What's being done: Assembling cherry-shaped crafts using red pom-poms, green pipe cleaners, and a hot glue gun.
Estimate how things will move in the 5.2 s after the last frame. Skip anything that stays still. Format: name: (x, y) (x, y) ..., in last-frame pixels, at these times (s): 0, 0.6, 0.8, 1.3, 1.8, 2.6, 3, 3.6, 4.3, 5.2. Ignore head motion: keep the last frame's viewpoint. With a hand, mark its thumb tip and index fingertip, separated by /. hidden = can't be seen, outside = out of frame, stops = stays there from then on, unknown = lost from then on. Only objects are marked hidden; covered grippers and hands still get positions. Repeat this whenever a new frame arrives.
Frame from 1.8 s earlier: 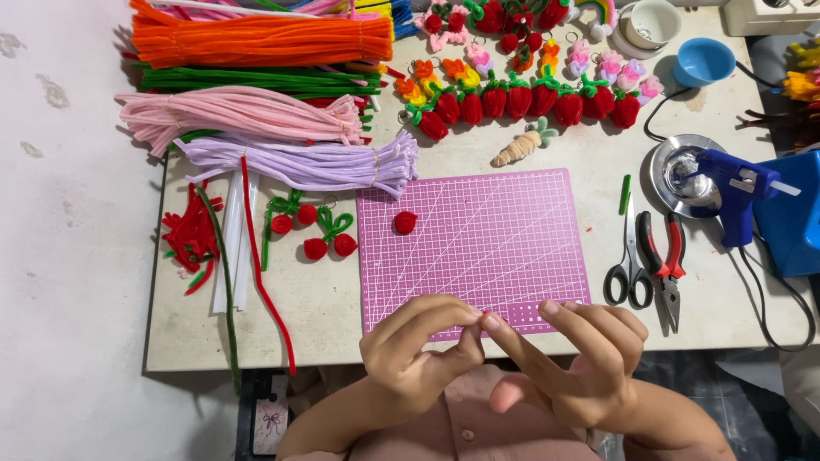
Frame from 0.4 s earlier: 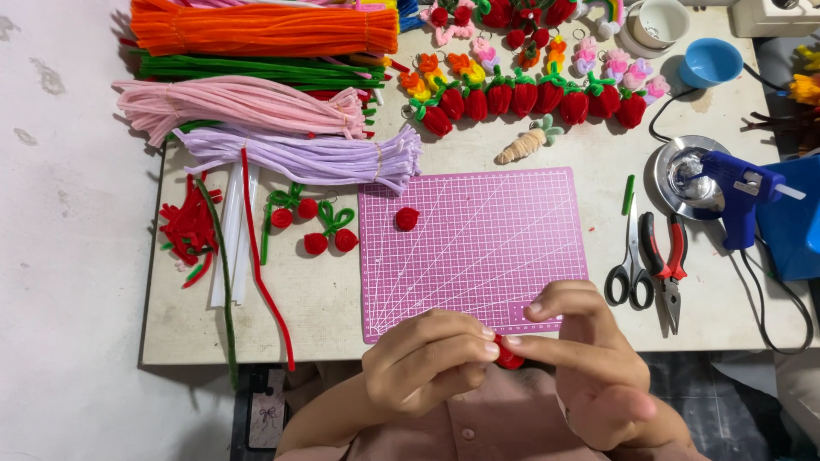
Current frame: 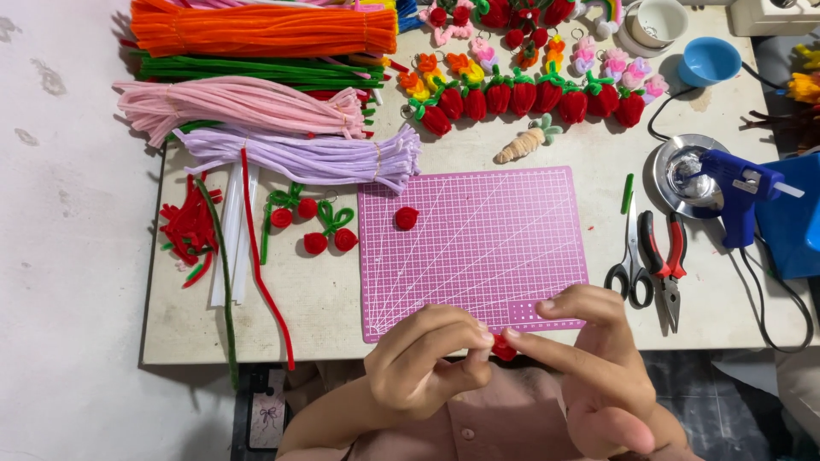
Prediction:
red pipe-cleaner cherry ball: (504, 347) (505, 351) (506, 353) (506, 355) (478, 366) (477, 346) (464, 332) (458, 292) (457, 290) (480, 279)
left hand: (487, 354)/(485, 336) (483, 347)/(484, 340) (485, 347)/(485, 339) (485, 345)/(485, 341) (481, 341)/(476, 344) (478, 323)/(487, 333) (467, 314)/(471, 319) (442, 290)/(445, 280) (446, 288)/(446, 280) (472, 276)/(471, 271)
right hand: (652, 439)/(514, 338) (685, 431)/(547, 328) (664, 448)/(537, 336) (643, 413)/(511, 346) (605, 398)/(535, 343) (557, 373)/(597, 337) (586, 313)/(566, 310) (608, 304)/(616, 278) (653, 314)/(659, 298) (495, 285)/(486, 268)

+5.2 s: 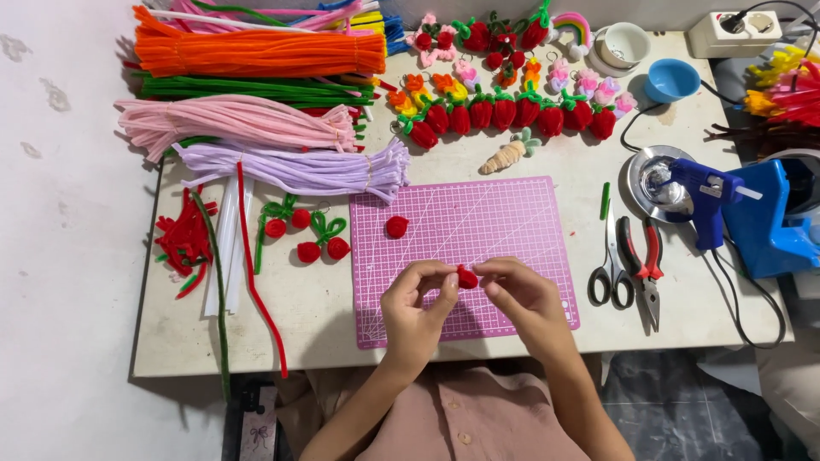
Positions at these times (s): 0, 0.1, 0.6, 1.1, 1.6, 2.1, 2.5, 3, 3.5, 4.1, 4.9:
red pipe-cleaner cherry ball: (466, 278) (468, 279) (460, 284) (440, 246) (423, 213) stops
red pipe-cleaner cherry ball: (396, 227) (396, 227) (396, 227) (396, 227) (398, 228) (422, 231) (441, 255) (461, 262) (460, 273) (465, 286) (471, 287)
left hand: (459, 275)/(459, 271) (460, 277)/(459, 272) (452, 281)/(453, 275) (402, 260)/(404, 246) (399, 238)/(400, 209) (430, 243)/(421, 218) (443, 270)/(436, 244) (447, 270)/(450, 267) (450, 276)/(451, 271) (454, 289)/(463, 294) (461, 289)/(461, 292)
right hand: (482, 285)/(473, 270) (474, 280)/(464, 281) (469, 278)/(456, 298) (452, 245)/(441, 244) (443, 211)/(441, 202) (436, 244)/(426, 232) (450, 264)/(452, 254) (468, 265)/(475, 256) (470, 278)/(476, 271) (477, 291)/(481, 276) (482, 292)/(482, 278)

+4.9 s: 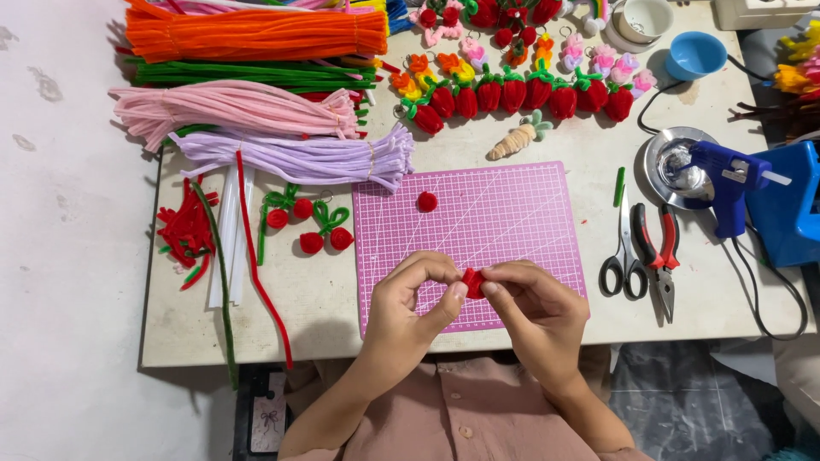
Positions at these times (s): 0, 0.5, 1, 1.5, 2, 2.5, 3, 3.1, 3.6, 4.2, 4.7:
red pipe-cleaner cherry ball: (473, 283) (473, 288) (472, 288) (474, 282) (474, 292) (457, 271) (463, 274) (464, 274) (466, 280) (490, 338) (491, 342)
blue hot glue gun: (729, 178) (729, 178) (729, 178) (729, 178) (729, 178) (732, 176) (753, 175) (750, 176) (770, 162) (609, 341) (599, 342)
left hand: (462, 285)/(462, 288) (467, 288)/(473, 287) (463, 282)/(463, 277) (461, 274)/(448, 264) (463, 282)/(466, 269) (446, 266)/(447, 248) (452, 269)/(457, 252) (452, 269)/(458, 251) (456, 273)/(461, 258) (484, 314)/(489, 315) (484, 317)/(490, 320)
right hand: (484, 288)/(485, 272) (486, 288)/(483, 282) (485, 298)/(503, 295) (487, 284)/(492, 256) (495, 279)/(494, 259) (700, 195)/(760, 192) (725, 189)/(751, 179) (720, 190)/(750, 181) (742, 179)/(727, 180) (621, 394)/(554, 372) (580, 364)/(580, 372)

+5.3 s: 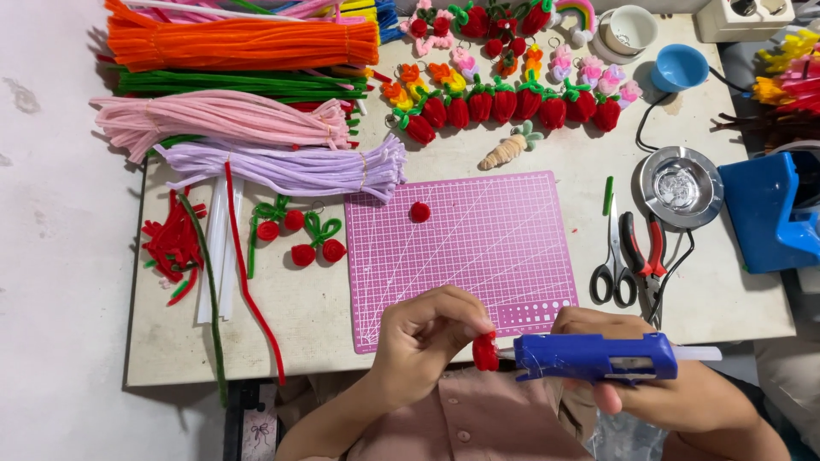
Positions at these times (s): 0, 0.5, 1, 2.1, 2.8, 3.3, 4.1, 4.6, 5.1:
red pipe-cleaner cherry ball: (486, 352) (470, 316) (471, 299) (474, 296) (472, 298) (483, 319) (481, 305) stops
blue hot glue gun: (594, 357) (762, 187) (719, 191) stops
left hand: (480, 327)/(488, 332) (456, 297)/(465, 293) (455, 289)/(463, 278) (457, 307)/(463, 290) (458, 306)/(466, 286) (462, 343)/(472, 315) (460, 314)/(471, 298) (461, 310)/(468, 297) (458, 310)/(465, 294)
right hand: (602, 390)/(578, 384) (715, 193)/(719, 224) (683, 206)/(719, 218) (484, 299)/(485, 292) (488, 295)/(486, 298) (491, 320)/(490, 303) (491, 307)/(484, 292) (490, 298)/(481, 284) (486, 308)/(506, 270)

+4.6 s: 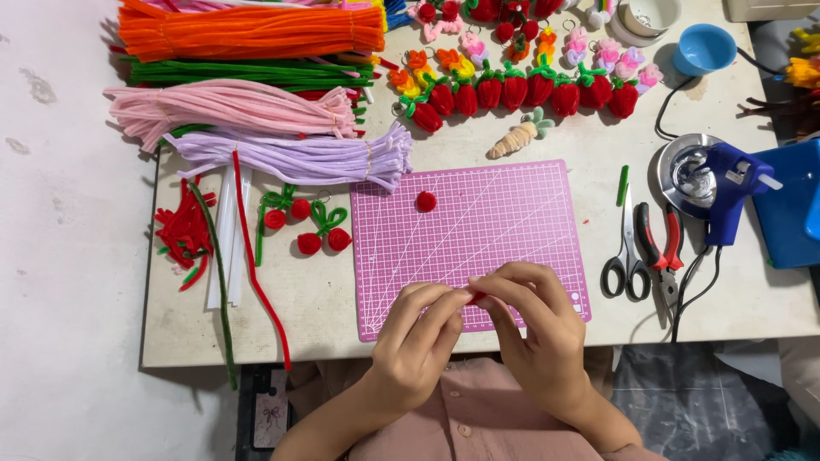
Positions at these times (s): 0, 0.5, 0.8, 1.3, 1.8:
red pipe-cleaner cherry ball: (477, 297) (473, 296) (467, 295) (461, 299) (434, 254)
left hand: (458, 304)/(465, 291) (454, 304)/(462, 288) (451, 295)/(461, 277) (446, 295)/(454, 280) (449, 277)/(430, 236)
right hand: (489, 293)/(479, 278) (484, 302)/(505, 263) (480, 294)/(509, 259) (472, 299)/(467, 253) (452, 255)/(464, 217)

